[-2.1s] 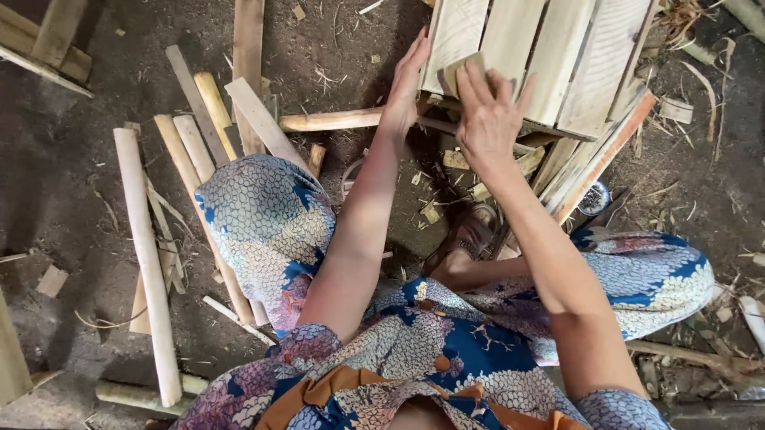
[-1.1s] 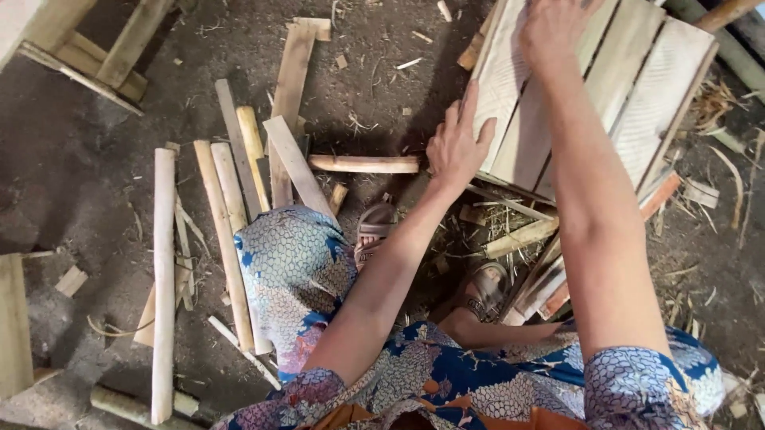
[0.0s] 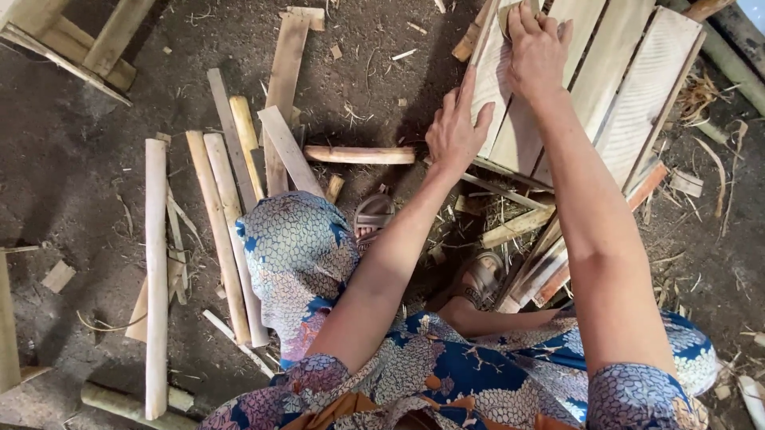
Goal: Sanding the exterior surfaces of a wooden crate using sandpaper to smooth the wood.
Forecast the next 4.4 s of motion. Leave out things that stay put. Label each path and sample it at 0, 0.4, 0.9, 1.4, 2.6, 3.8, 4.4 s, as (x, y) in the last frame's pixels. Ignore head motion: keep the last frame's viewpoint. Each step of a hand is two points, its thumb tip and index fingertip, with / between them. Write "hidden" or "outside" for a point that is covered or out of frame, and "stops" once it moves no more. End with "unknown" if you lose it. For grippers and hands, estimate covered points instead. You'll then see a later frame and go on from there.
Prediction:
small piece of sandpaper: (514, 21) (496, 34) hidden hidden (488, 60) (477, 27) (487, 63)
left hand: (488, 104)/(470, 67) (488, 105)/(469, 69) (490, 110)/(471, 74) (492, 109)/(470, 72) (482, 113)/(456, 76) stops
right hand: (518, 42)/(517, 7) (493, 61)/(491, 27) (510, 4)/outside unknown

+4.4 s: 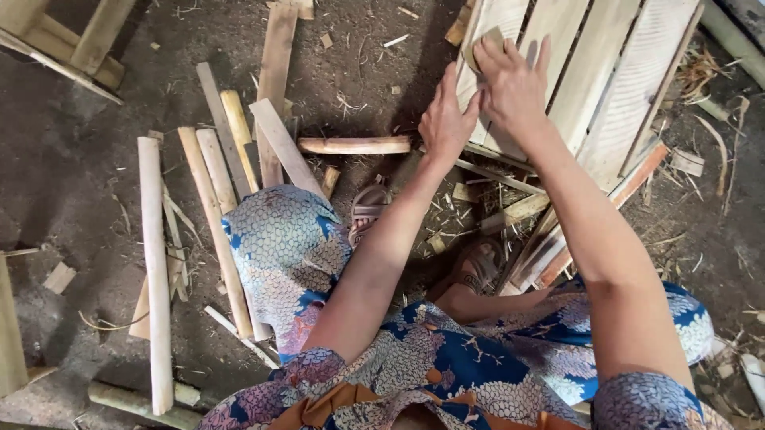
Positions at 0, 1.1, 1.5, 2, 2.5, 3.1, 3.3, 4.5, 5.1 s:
small piece of sandpaper: (485, 50) (469, 13) (471, 15) (472, 12) (479, 16) (533, 115) (553, 139) (622, 126) (593, 166)
left hand: (480, 93)/(450, 63) (478, 94)/(449, 60) (477, 97)/(450, 62) (479, 96)/(450, 61) (478, 97)/(451, 63) (484, 98)/(483, 63) (520, 115)/(506, 70) (583, 117)/(591, 72) (583, 110)/(591, 67)
right hand: (488, 69)/(478, 36) (485, 38)/(479, 4) (486, 40)/(476, 2) (487, 26)/(481, 5) (491, 24)/(484, 5) (532, 134)/(522, 109) (548, 177)/(545, 130) (621, 143)/(623, 110) (597, 199)/(588, 161)

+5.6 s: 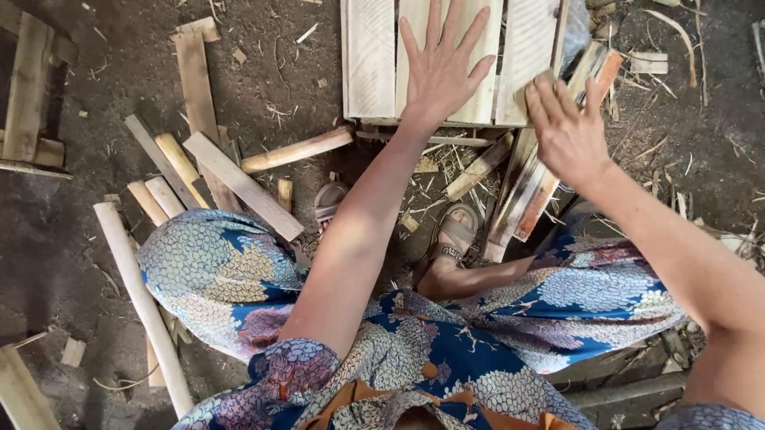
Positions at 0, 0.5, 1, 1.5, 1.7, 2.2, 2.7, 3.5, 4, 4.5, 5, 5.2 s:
small piece of sandpaper: (537, 93) (533, 98) (529, 84) (531, 62) outside outside outside (511, 7) outside outside outside outside
right hand: (544, 127)/(529, 81) (540, 127)/(526, 84) (536, 102)/(526, 63) (528, 89)/(530, 43) (532, 22)/outside (530, 19)/outside (520, 25)/outside (507, 31)/outside (512, 17)/outside outside outside outside

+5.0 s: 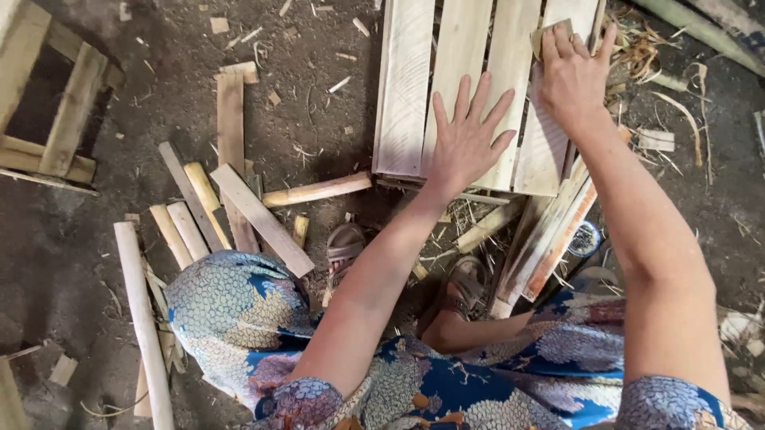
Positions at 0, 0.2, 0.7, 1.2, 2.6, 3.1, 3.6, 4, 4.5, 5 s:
small piece of sandpaper: (551, 39) (554, 9) (557, 13) (551, 12) (546, 19) (556, 46) (567, 76) (577, 103) (648, 103) (626, 109)
left hand: (515, 134)/(508, 92) (512, 134)/(507, 93) (511, 132)/(505, 91) (506, 129)/(501, 89) (507, 126)/(502, 84) (507, 121)/(502, 80) (510, 124)/(506, 82) stops
right hand: (549, 67)/(552, 27) (554, 26)/outside (551, 30)/outside (553, 34)/(553, 3) (546, 33)/(544, 11) (545, 37)/(536, 7) unknown

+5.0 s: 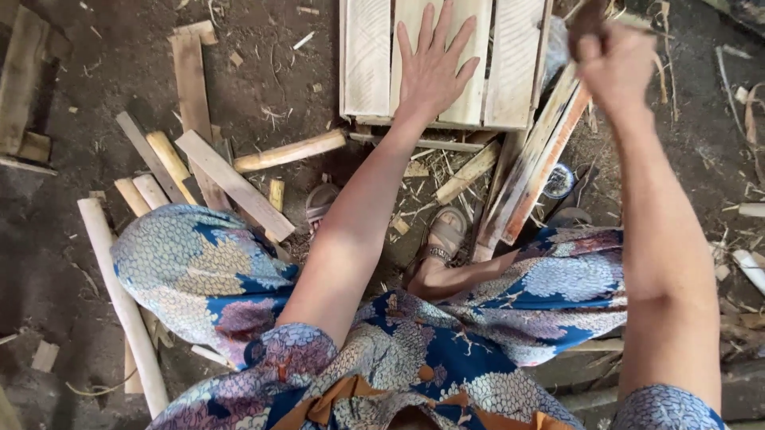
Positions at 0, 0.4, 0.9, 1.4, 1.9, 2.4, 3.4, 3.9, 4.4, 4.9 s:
small piece of sandpaper: (588, 24) (585, 40) (600, 58) (549, 63) (525, 71) (522, 90) (515, 97) (508, 101) (501, 105) (505, 92)
left hand: (475, 59)/(469, 18) (498, 107)/(503, 66) (486, 115)/(504, 71) (508, 67)/(507, 43) (495, 47)/(505, 38) (491, 100)/(486, 50) (474, 125)/(489, 49) (475, 124)/(488, 48) (473, 120)/(489, 46) (443, 98)/(489, 47)
right hand: (589, 50)/(582, 33) (600, 27)/(599, 27) (592, 30)/(594, 39) (570, 68)/(568, 39) (544, 77)/(541, 50) (537, 97)/(520, 81) (512, 110)/(507, 89) (526, 111)/(504, 89) (505, 119)/(499, 90) (502, 109)/(500, 86)

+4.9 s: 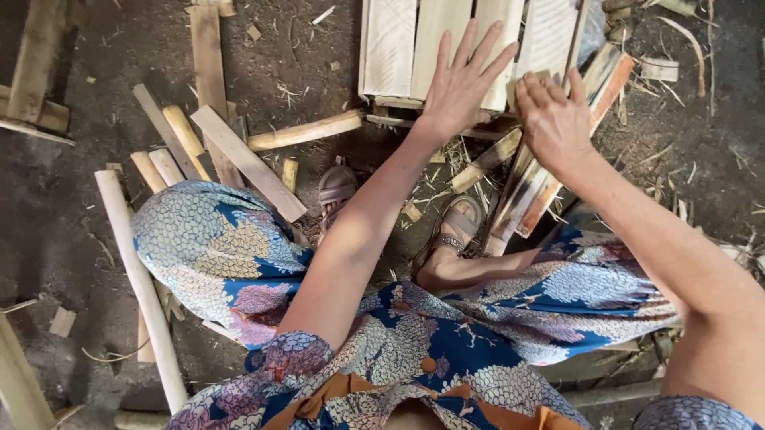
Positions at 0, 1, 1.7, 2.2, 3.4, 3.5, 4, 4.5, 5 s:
small piece of sandpaper: (526, 92) (525, 95) (527, 98) (531, 82) (535, 1) outside outside outside outside
left hand: (460, 95)/(512, 43) (486, 118)/(517, 48) (484, 120)/(514, 48) (490, 127)/(514, 48) (503, 67)/(502, 20) (505, 66)/(503, 18) (507, 65)/(501, 15) stops
right hand: (521, 111)/(521, 85) (528, 103)/(528, 82) (526, 107)/(527, 83) (530, 90)/(536, 72) (544, 10)/outside outside outside outside outside

